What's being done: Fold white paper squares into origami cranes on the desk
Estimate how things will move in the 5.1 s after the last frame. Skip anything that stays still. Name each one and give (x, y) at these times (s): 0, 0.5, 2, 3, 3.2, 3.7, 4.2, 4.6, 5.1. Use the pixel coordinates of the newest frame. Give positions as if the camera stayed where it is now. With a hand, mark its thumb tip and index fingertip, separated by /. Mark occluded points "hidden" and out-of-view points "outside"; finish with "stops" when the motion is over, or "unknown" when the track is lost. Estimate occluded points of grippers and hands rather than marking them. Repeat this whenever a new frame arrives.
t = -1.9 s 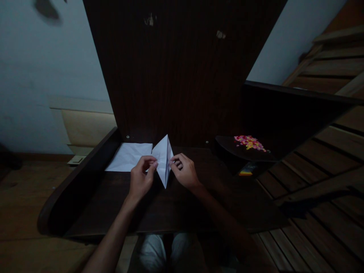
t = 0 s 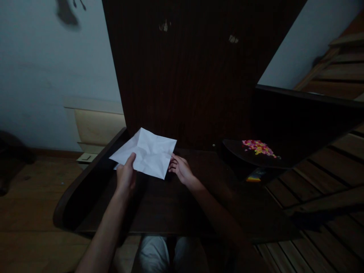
creased white paper square: (147, 153) (137, 155) stops
left hand: (135, 154)/(136, 156) (146, 166)/(149, 161) (148, 160)/(146, 152) (143, 153)/(141, 147) (141, 153)/(142, 147) (141, 153)/(141, 147) (144, 161)/(138, 152) (147, 167)/(140, 153) (147, 164)/(139, 152)
right hand: (173, 155)/(171, 159) (170, 156)/(168, 161) (142, 150)/(141, 148) (144, 156)/(146, 149) (141, 155)/(145, 149) (140, 153)/(141, 148) (141, 153)/(141, 148) (141, 154)/(141, 149) (159, 157)/(158, 151)

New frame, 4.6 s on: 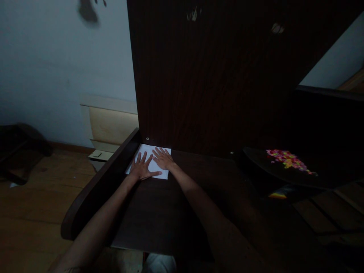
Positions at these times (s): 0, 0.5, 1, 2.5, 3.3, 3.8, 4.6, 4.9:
left hand: (158, 172)/(151, 155) (159, 169)/(151, 155) (167, 163)/(163, 160) (169, 158)/(169, 154) (171, 160)/(168, 158) (175, 160)/(170, 156) (171, 161)/(164, 152) (171, 160)/(164, 151)
right hand: (152, 158)/(152, 151) (172, 162)/(170, 155) (205, 176)/(201, 171) stops

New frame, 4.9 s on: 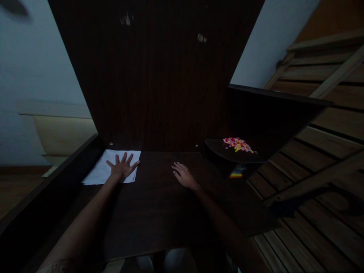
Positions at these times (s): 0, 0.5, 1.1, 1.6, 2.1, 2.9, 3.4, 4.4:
left hand: (138, 162)/(131, 154) (139, 159)/(133, 151) (158, 190)/(161, 176) (158, 189)/(160, 175) (159, 189)/(160, 175) (158, 188)/(160, 175) (159, 188)/(160, 175) (134, 168)/(130, 169)
right hand: (174, 172)/(171, 167) (174, 171)/(171, 167) (169, 185)/(166, 175) (169, 186)/(166, 175) unknown

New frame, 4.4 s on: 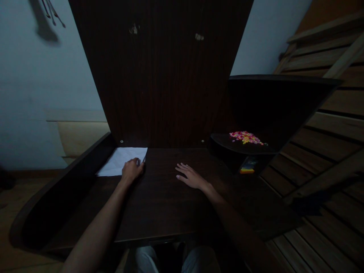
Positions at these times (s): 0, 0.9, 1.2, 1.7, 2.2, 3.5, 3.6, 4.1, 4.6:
left hand: (143, 162)/(139, 163) (143, 161)/(139, 162) (158, 168)/(157, 160) (167, 180)/(167, 168) (166, 179)/(166, 168) (166, 180)/(166, 168) (166, 179)/(166, 169) (147, 162)/(143, 155) (141, 161)/(138, 164)

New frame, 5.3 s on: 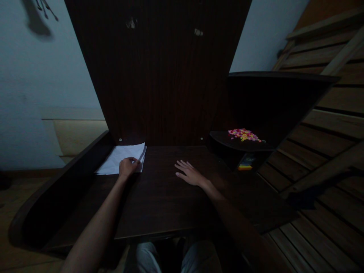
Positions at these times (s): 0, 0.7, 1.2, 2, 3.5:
creased white paper square: (123, 159) (161, 157) (172, 160) (171, 166) (162, 170)
left hand: (138, 161)/(137, 162) (170, 171)/(173, 170) (168, 169)/(169, 165) (157, 168)/(157, 162) (159, 161)/(160, 152)

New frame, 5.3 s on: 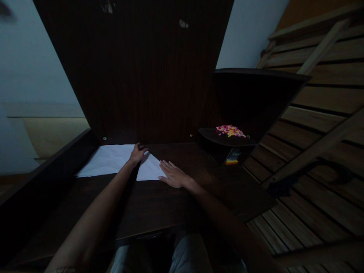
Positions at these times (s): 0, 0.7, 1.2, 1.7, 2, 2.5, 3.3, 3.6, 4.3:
creased white paper square: (150, 168) (154, 165) (159, 167) (163, 168) (163, 167) (159, 167) (157, 166) (158, 165) (165, 159)
left hand: (147, 148)/(142, 142) (153, 170)/(153, 161) (151, 170)/(159, 160) (153, 176)/(161, 165) (161, 181)/(160, 165) (163, 182)/(160, 164) (154, 169)/(154, 159) (153, 170)/(155, 158) (159, 165)/(159, 158)
right hand: (158, 179)/(158, 165) (159, 179)/(159, 165) (161, 174)/(164, 162) (161, 175)/(165, 158) (167, 164)/(170, 148) (163, 174)/(160, 165) (164, 173)/(159, 166) (165, 168)/(162, 161) (168, 160)/(168, 158)

